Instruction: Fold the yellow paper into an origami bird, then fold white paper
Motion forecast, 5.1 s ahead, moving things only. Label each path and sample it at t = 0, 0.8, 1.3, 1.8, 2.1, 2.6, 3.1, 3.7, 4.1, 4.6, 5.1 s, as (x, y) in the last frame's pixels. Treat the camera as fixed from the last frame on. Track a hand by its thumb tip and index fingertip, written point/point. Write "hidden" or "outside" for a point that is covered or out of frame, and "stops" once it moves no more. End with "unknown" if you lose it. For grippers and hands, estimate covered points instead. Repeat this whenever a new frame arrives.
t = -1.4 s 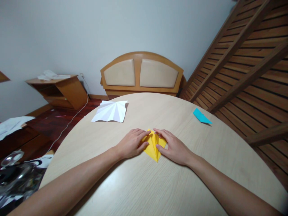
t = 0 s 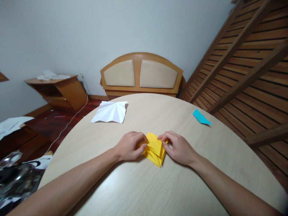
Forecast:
yellow origami paper: (154, 149) (153, 152) (152, 152) (151, 157) (151, 158) (151, 160) (151, 163) (153, 158) (153, 157) (157, 157) (154, 156)
left hand: (145, 145)/(147, 144) (143, 142)/(144, 140) (144, 140)/(142, 140) (149, 141)/(148, 141) (145, 138)/(145, 139) (147, 137)/(147, 139) (148, 138)/(150, 136) (145, 135)/(146, 138) (146, 141)/(147, 141) (147, 143)/(144, 143) (144, 139)/(144, 134)
right hand: (164, 142)/(162, 144) (159, 142)/(157, 143) (158, 139)/(159, 143) (155, 140)/(158, 146) (155, 141)/(159, 148) (154, 142)/(159, 150) (153, 143)/(157, 151) (147, 157)/(155, 127) (153, 150)/(157, 126) (159, 143)/(155, 142) (149, 156)/(149, 143)

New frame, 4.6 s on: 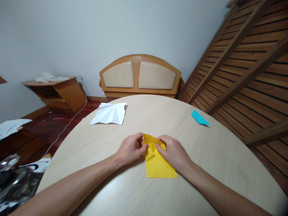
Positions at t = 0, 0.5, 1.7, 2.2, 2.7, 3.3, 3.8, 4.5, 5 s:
yellow origami paper: (157, 158) (154, 157) (155, 161) (160, 165) (160, 167) (156, 162) (157, 156) stops
left hand: (146, 144)/(144, 145) (144, 140)/(144, 135) (144, 137)/(143, 137) (147, 137)/(143, 139) (149, 139)/(145, 142) (141, 138)/(141, 141) (141, 147)/(143, 147) (140, 145)/(139, 149) (140, 144)/(138, 146)
right hand: (158, 144)/(154, 143) (149, 158)/(148, 144) (152, 148)/(148, 140) (153, 143)/(151, 146) (153, 143)/(151, 147) (152, 155)/(149, 148) (155, 151)/(153, 150) (155, 147)/(156, 152) (156, 147)/(157, 152)

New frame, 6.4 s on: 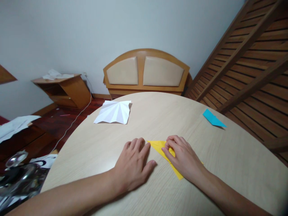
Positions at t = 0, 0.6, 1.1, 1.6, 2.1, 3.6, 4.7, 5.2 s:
yellow origami paper: (165, 154) (165, 154) (166, 154) (167, 152) (166, 151) (167, 154) (166, 144) (165, 145)
left hand: (155, 160)/(152, 148) (149, 153)/(148, 145) (156, 169)/(155, 152) (157, 170)/(156, 151) (155, 167)/(156, 152) (159, 173)/(159, 148) (156, 167)/(154, 142) (158, 171)/(159, 144)
right hand: (164, 147)/(166, 150) (165, 146)/(166, 150) (163, 147)/(160, 147) (159, 148)/(159, 148) (160, 146)/(164, 149) (165, 147)/(164, 149) (167, 168)/(158, 149) (170, 177)/(163, 149)

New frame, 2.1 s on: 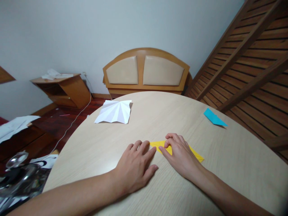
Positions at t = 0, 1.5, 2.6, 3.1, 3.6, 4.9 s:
yellow origami paper: (167, 151) (168, 154) (167, 144) (167, 145) (170, 145) (162, 144)
left hand: (157, 166)/(157, 152) (161, 172)/(161, 147) (158, 167)/(156, 142) (160, 171)/(160, 144) (160, 172)/(163, 147) (156, 159)/(160, 144)
right hand: (161, 146)/(165, 149) (167, 147)/(165, 148) (168, 167)/(159, 148) (172, 176)/(165, 149) (180, 157)/(185, 152) (168, 162)/(164, 157)

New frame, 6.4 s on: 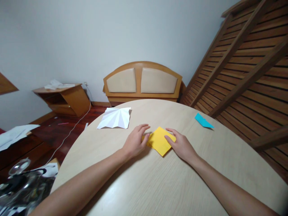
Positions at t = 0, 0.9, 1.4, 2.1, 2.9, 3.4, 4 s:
left hand: (148, 133)/(151, 127) (154, 153)/(161, 144) (151, 157)/(155, 153) (154, 151)/(153, 150) (151, 149)/(157, 146) (151, 146)/(152, 145) (153, 147)/(152, 146)
right hand: (165, 134)/(165, 129) (159, 147)/(155, 135) (162, 160)/(156, 143) (161, 154)/(162, 152) (163, 145)/(168, 149) (172, 151)/(165, 149) (169, 158)/(161, 163)

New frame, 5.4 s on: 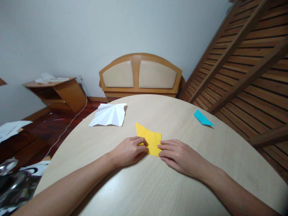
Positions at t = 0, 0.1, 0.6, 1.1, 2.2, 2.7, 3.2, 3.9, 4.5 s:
left hand: (145, 151)/(148, 153) (145, 151)/(147, 152) (147, 151)/(144, 152) (147, 149)/(143, 151) (148, 147)/(144, 147) (154, 154)/(150, 156) (152, 167)/(155, 161) (144, 160)/(148, 157) (132, 150)/(139, 149)
right hand: (162, 157)/(159, 159) (163, 157)/(158, 160) (159, 158)/(158, 161) (161, 154)/(160, 157) (160, 153)/(162, 157) (160, 153)/(161, 145) (167, 157)/(160, 152) (165, 166)/(155, 159) (166, 166)/(155, 160)

